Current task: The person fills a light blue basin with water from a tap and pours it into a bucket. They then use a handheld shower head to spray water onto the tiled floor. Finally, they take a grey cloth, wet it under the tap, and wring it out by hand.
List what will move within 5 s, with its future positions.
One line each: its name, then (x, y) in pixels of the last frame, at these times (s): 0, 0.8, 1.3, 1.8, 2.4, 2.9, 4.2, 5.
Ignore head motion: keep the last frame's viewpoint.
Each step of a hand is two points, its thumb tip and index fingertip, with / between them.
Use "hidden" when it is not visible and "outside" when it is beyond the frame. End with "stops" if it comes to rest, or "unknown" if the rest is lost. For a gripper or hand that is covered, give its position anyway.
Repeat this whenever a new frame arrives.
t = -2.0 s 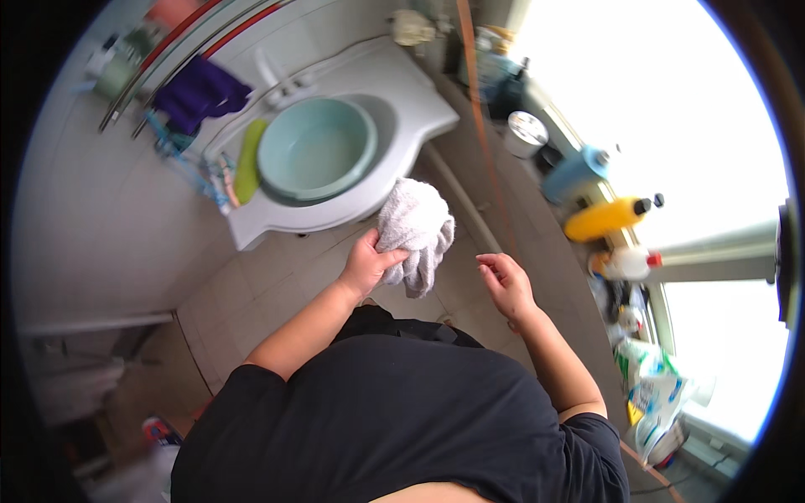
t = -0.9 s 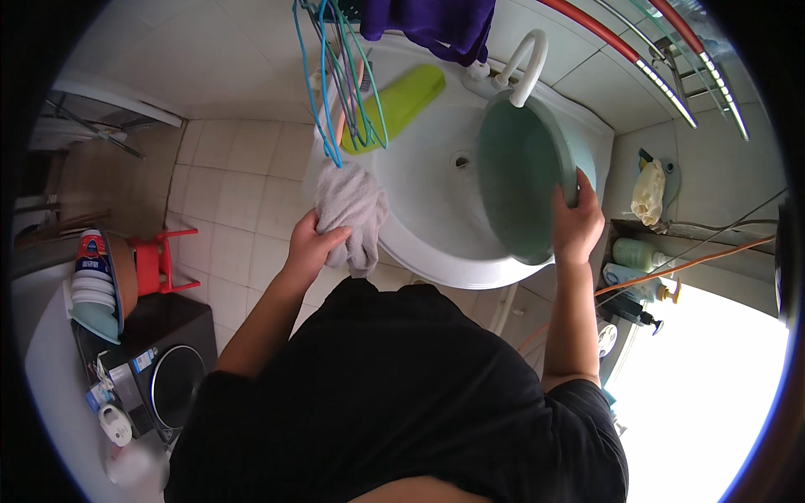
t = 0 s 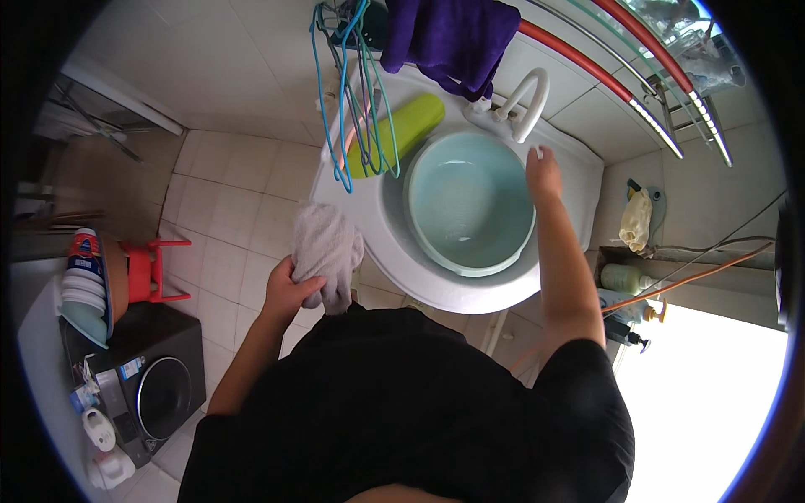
light blue plastic basin: (470, 202) (470, 202) (468, 204) (487, 201) (519, 211) (514, 206) (479, 202) (479, 202)
light grey cloth: (328, 251) (339, 266) (347, 259) (347, 256) (339, 252) (399, 245) (455, 193) (455, 197)
bunch of blue and green clothes hangers: (353, 96) (353, 96) (353, 96) (353, 96) (353, 96) (353, 96) (353, 96) (339, 85)
white tap knob: (533, 146) (528, 132) (525, 125) (525, 125) (525, 125) (525, 125) (525, 125) hidden
left hand: (323, 278)/(315, 256) (336, 296)/(327, 272) (340, 289)/(333, 265) (338, 284)/(333, 259) (332, 284)/(330, 256) (396, 262)/(400, 233) (365, 235)/(372, 224) (317, 166)/(328, 154)
right hand: (532, 152)/(542, 151) (470, 155)/(468, 159) (515, 230)/(531, 220) (542, 238)/(543, 224) (572, 209)/(578, 178) (568, 222)/(582, 202) (471, 198)/(479, 191) (361, 75)/(361, 85)

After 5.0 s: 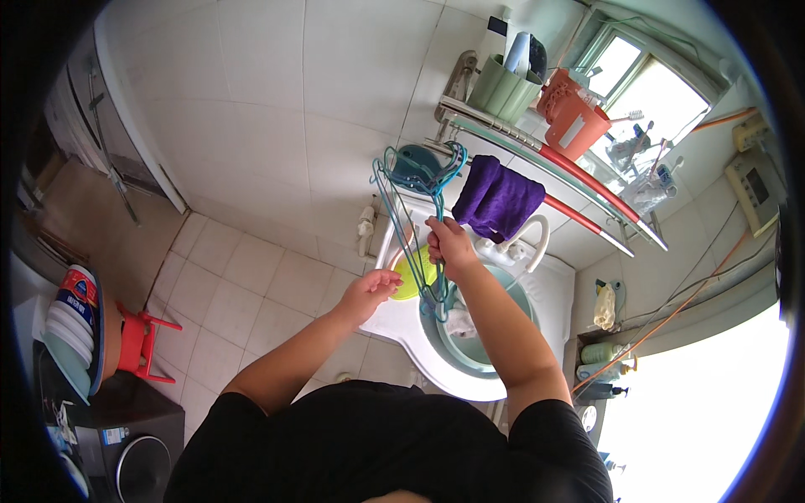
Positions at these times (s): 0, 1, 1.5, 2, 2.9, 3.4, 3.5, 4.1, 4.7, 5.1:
light grey cloth: (460, 319) (460, 319) (460, 319) (460, 319) (460, 319) (460, 319) (460, 319) (460, 319) (460, 319) (475, 309)
bunch of blue and green clothes hangers: (419, 226) (405, 308) (403, 323) (361, 253) outside outside outside outside hidden hidden
left hand: (393, 286)/(399, 278) (412, 250)/(405, 244) (367, 258)/(374, 245) (331, 194)/(346, 179) outside unknown
right hand: (432, 220)/(428, 227) (429, 293)/(417, 301) (413, 301)/(409, 318) (404, 242)/(395, 257) (349, 21)/outside outside outside outside (376, 279)/(376, 270) (491, 323)/(494, 321)

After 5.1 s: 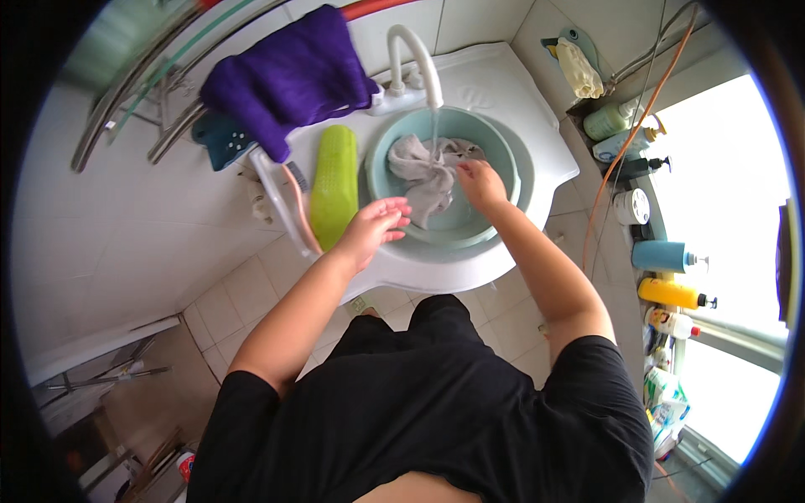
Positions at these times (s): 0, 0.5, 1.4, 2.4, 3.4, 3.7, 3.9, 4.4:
light grey cloth: (429, 174) (438, 187) (431, 193) (433, 194) (419, 184) (430, 201) (433, 188) (432, 194)
left hand: (397, 213)/(403, 205) (425, 180)/(421, 180) (404, 167)/(425, 168) (402, 180)/(423, 175) (392, 163)/(411, 163) (414, 179)/(427, 176) (404, 180)/(409, 185) (397, 170)/(412, 175)
right hand: (456, 177)/(459, 170) (448, 164)/(447, 150) (421, 169)/(423, 159) (428, 164)/(422, 152) (423, 191)/(412, 168) (422, 188)/(420, 176) (436, 170)/(436, 151) (415, 180)/(414, 161)

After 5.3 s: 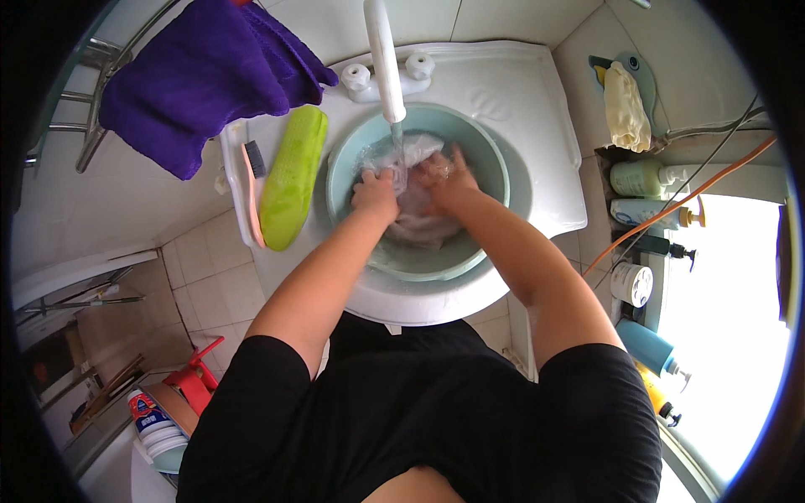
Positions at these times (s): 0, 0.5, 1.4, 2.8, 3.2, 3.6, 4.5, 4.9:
light grey cloth: (414, 189) (419, 195) (399, 213) (410, 196) (409, 205) (394, 267) (445, 248) (436, 262)
green and grey shoe insoles: (292, 177) (292, 177) (292, 177) (292, 177) (292, 177) (292, 177) (293, 175) (197, 159)
left hand: (395, 206)/(388, 173) (399, 181)/(397, 167) (344, 180)/(391, 167) (400, 189)/(392, 179) (403, 175)/(418, 178) (421, 230)/(429, 236) (270, 202)/(268, 186) (162, 173)/(171, 156)
right hand: (421, 209)/(417, 173) (447, 186)/(447, 179) (427, 189)/(387, 188) (432, 180)/(431, 164) (406, 212)/(400, 199) (399, 274)/(389, 271) (474, 223)/(481, 208) (473, 242)/(482, 230)

